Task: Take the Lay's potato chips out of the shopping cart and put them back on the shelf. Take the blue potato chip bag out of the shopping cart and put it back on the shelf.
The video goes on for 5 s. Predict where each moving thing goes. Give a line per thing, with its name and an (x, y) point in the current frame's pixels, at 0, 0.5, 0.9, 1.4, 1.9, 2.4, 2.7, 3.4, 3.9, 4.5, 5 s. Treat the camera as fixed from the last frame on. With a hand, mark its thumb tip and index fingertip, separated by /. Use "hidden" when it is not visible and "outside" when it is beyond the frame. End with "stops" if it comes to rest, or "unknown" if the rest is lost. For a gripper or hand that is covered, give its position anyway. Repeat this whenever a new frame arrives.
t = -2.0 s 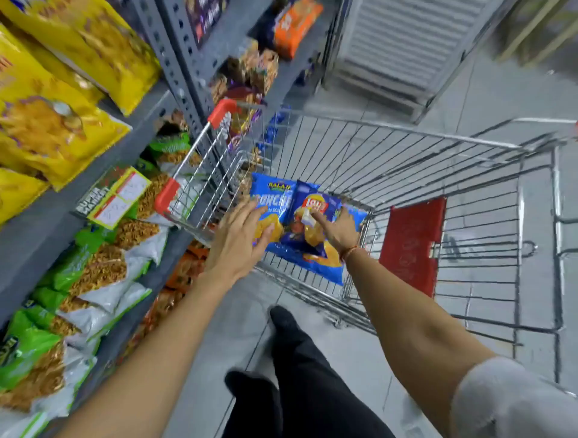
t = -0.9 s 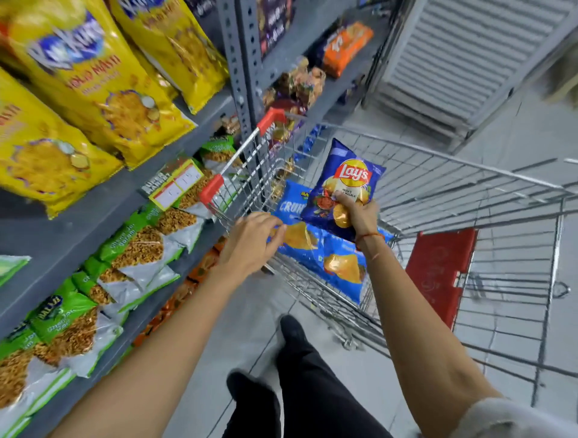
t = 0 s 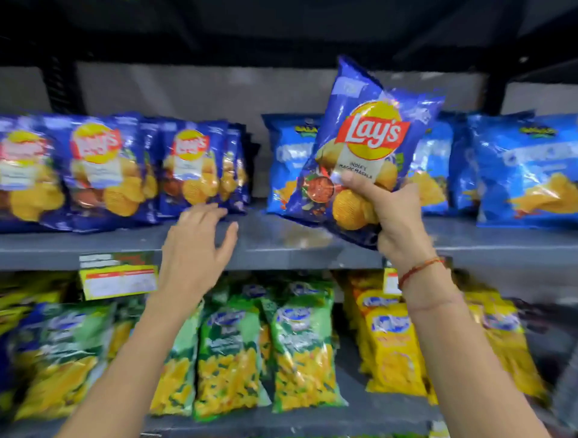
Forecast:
dark blue Lay's chip bag: (361, 155) (221, 177) (211, 181) (218, 182) stops
blue Balaji Crunchem chip bag: outside outside outside outside outside outside outside outside outside outside (448, 164)
left hand: (233, 226)/(223, 216) (213, 254)/(201, 243) (213, 253)/(201, 248) (296, 256)/(288, 243) (512, 429)/(500, 414) outside outside outside outside (556, 211)/(539, 192) (437, 175)/(416, 168)
right hand: (338, 182)/(352, 167) (205, 188)/(225, 173) (193, 188)/(231, 176) (337, 215)/(356, 200) outside outside outside outside outside outside (464, 168)/(475, 162)

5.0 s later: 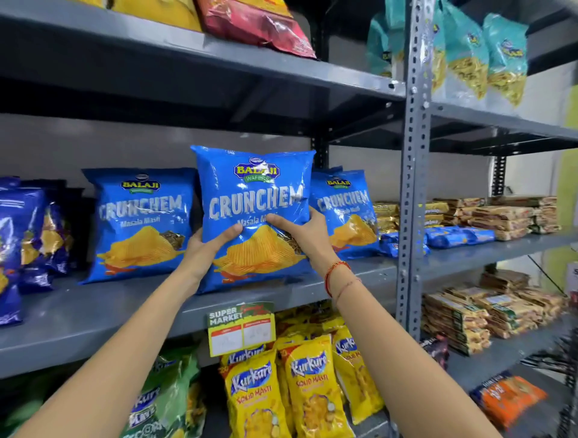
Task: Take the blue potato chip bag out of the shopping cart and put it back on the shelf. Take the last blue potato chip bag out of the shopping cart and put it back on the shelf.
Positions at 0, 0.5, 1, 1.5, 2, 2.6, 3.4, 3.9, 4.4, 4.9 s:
blue Balaji Crunchem chip bag: outside outside outside outside outside outside outside (442, 323) (259, 182) (127, 202)
left hand: (240, 228)/(233, 221) (252, 225)/(238, 223) (249, 229)/(221, 215) (432, 419)/(428, 399) outside outside outside (417, 365)/(400, 327) (231, 229)/(210, 200) (107, 243)/(83, 219)
right hand: (267, 219)/(280, 212) (271, 220)/(281, 217) (323, 228)/(327, 232) (467, 408)/(464, 422) outside outside outside (450, 358)/(461, 341) (266, 211)/(281, 194) (137, 222)/(156, 202)

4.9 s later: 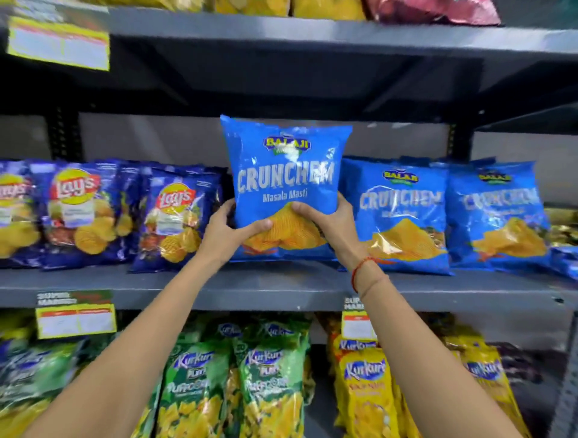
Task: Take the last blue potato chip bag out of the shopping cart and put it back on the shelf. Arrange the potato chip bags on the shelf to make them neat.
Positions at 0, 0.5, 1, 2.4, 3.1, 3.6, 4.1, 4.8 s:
dark blue Lay's chip bag: (173, 221) (173, 221) (173, 221) (168, 214) (159, 218) stops
blue Balaji Crunchem chip bag: (284, 188) (290, 212) (289, 214) (289, 214) (288, 214) (285, 208) stops
left hand: (273, 221)/(250, 200) (276, 234)/(262, 221) (197, 251)/(181, 236) (149, 277)/(132, 282) (262, 196)/(243, 202) (278, 206)/(258, 197) (284, 189)/(263, 175) (390, 209)/(346, 205)
right hand: (293, 205)/(306, 189) (295, 219)/(311, 210) (244, 208)/(269, 189) (159, 242)/(196, 220) (300, 199)/(332, 201) (294, 202)/(317, 196) (340, 195)/(359, 186) (421, 200)/(431, 208)

